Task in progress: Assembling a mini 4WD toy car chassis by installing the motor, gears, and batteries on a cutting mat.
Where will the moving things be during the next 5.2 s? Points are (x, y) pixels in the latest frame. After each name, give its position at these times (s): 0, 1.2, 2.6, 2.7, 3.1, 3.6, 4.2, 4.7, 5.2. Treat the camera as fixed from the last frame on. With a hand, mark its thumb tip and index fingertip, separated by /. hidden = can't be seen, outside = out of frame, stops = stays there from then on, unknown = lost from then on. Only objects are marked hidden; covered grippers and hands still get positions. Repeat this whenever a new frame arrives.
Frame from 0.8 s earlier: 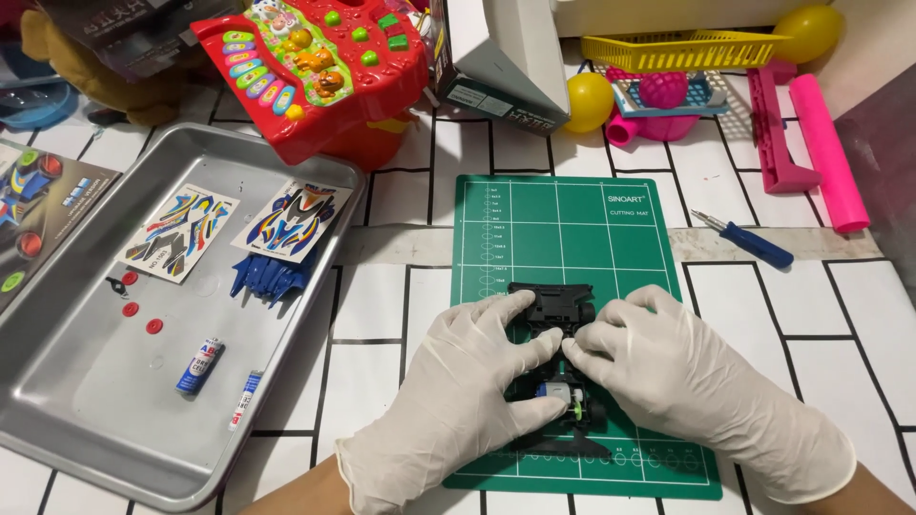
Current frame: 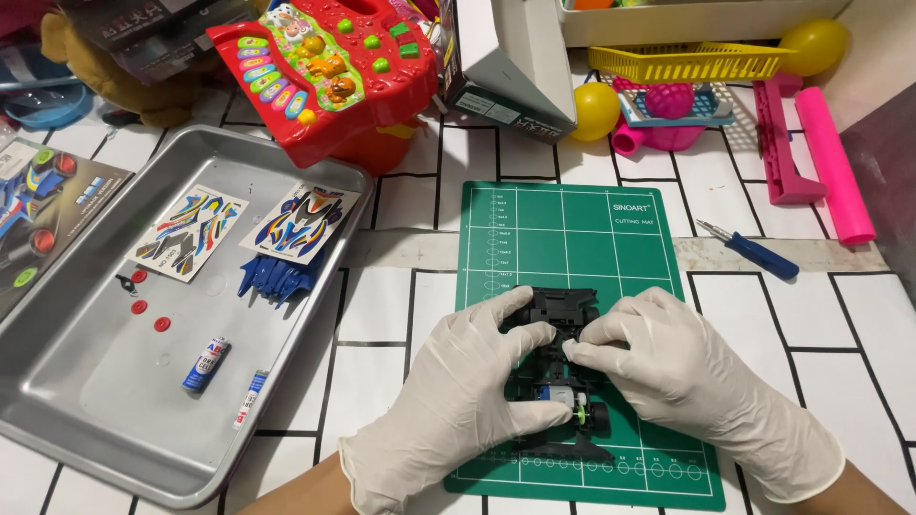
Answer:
blue toy car body shell: (279, 278) (244, 225) (539, 316) (554, 319) (569, 319) (566, 324) (598, 341) (583, 365) (570, 368)
left hand: (567, 407)/(552, 330) (265, 260)/(240, 222) (503, 345)/(524, 265) (521, 347)/(539, 269) (538, 340)/(556, 274) (535, 346)/(554, 279) (529, 338)/(524, 261) (538, 380)/(525, 264) (530, 373)/(528, 266)
right hand: (608, 343)/(568, 346) (612, 331)/(575, 301) (582, 395)/(628, 259) (583, 406)/(628, 253) (584, 417)/(611, 241) (576, 411)/(604, 247) (630, 422)/(609, 243) (615, 439)/(575, 281) (600, 453)/(569, 299)

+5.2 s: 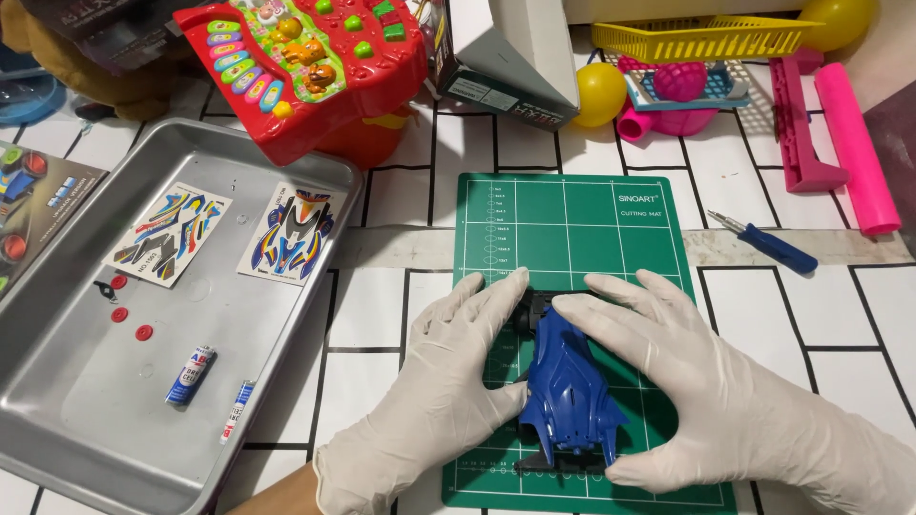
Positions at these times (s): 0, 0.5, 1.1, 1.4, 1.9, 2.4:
left hand: (526, 389)/(523, 275) (506, 378)/(524, 283) (551, 417)/(524, 284) stops

